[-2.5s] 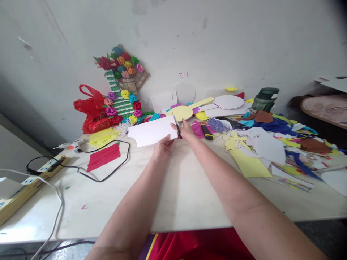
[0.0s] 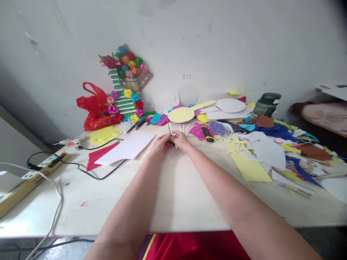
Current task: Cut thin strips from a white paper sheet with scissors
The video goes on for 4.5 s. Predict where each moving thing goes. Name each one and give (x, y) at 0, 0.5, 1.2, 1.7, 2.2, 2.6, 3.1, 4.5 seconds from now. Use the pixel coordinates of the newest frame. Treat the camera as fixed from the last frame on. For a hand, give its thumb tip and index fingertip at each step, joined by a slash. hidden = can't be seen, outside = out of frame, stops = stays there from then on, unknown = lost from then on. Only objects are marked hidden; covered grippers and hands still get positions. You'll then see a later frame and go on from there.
black-handled scissors: (171, 140) (171, 140) (148, 136) stops
thin white paper strip: (171, 132) (173, 131) (167, 135) (165, 140) stops
left hand: (170, 134)/(172, 135) (170, 136)/(170, 141) (158, 130)/(160, 135) (163, 133)/(162, 139) (160, 131)/(160, 136) (161, 133)/(161, 137) (160, 132)/(160, 135) (156, 131)/(155, 133)
right hand: (168, 137)/(168, 133) (173, 136)/(171, 137) (167, 138)/(165, 139) (166, 141)/(163, 142) (165, 140)/(166, 142) (165, 142)/(169, 149) (165, 139)/(165, 145) (169, 136)/(167, 143)

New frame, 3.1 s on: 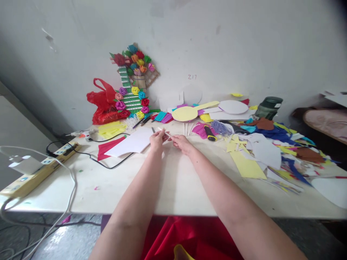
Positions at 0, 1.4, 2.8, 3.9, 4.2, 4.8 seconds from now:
left hand: (165, 129)/(165, 131) (161, 127)/(160, 130) (165, 130)/(166, 130) (163, 130)/(163, 130) (161, 129)/(161, 130) (159, 128)/(159, 127)

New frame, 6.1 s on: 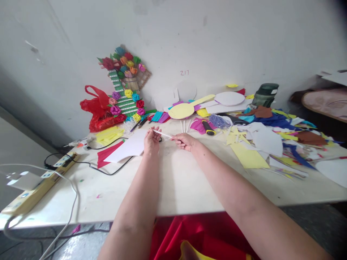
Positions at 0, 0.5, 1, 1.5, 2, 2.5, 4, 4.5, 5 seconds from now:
left hand: (152, 129)/(153, 128) (152, 131)/(153, 129) (152, 130)/(153, 130) (157, 128)/(156, 131) (158, 129)/(159, 131) (164, 130)/(165, 132) (160, 130)/(161, 132) (154, 130)/(155, 131) (158, 128)/(159, 129)

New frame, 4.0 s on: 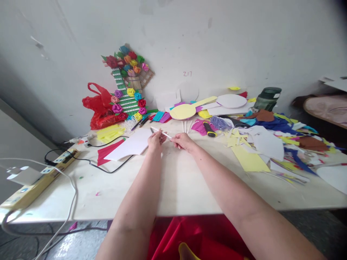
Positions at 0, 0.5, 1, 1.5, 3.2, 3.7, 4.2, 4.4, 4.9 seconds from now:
thin white paper strip: (164, 134) (163, 135) (167, 135) (166, 135) (164, 135) (183, 127) stops
right hand: (170, 140)/(173, 142) (171, 141)/(174, 143) (171, 140)/(174, 140) (172, 139)/(173, 141) (171, 141)/(172, 144) (186, 132)/(185, 134) (187, 131)/(186, 129) (196, 130)/(193, 126) (192, 132)/(191, 130)

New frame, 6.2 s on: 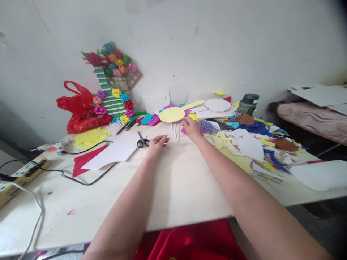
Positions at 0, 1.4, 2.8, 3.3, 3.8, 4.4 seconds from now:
black-handled scissors: (143, 141) (138, 141) (139, 135) (138, 138) (140, 138) (146, 138)
left hand: (167, 136)/(168, 137) (126, 135)/(134, 134) (130, 140)/(134, 140) (137, 139)/(142, 139) (121, 137)/(125, 136) (133, 134)/(134, 133)
right hand: (185, 121)/(182, 119) (145, 141)/(145, 138) (147, 139)/(146, 134) (147, 142)/(149, 137) (145, 144)/(149, 136) (150, 143)/(151, 137)

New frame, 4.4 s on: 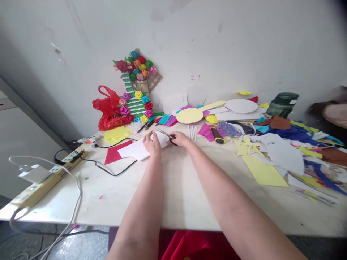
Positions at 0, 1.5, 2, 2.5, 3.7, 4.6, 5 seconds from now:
white paper sheet: (142, 147) (145, 132) (139, 131) stops
left hand: (153, 133)/(153, 132) (162, 135)/(161, 133) (161, 134)/(160, 132) (158, 133)/(158, 132) (158, 132)/(160, 131) stops
right hand: (168, 142)/(169, 136) (171, 134)/(175, 136) (169, 139)/(173, 138) (168, 142)/(172, 139) stops

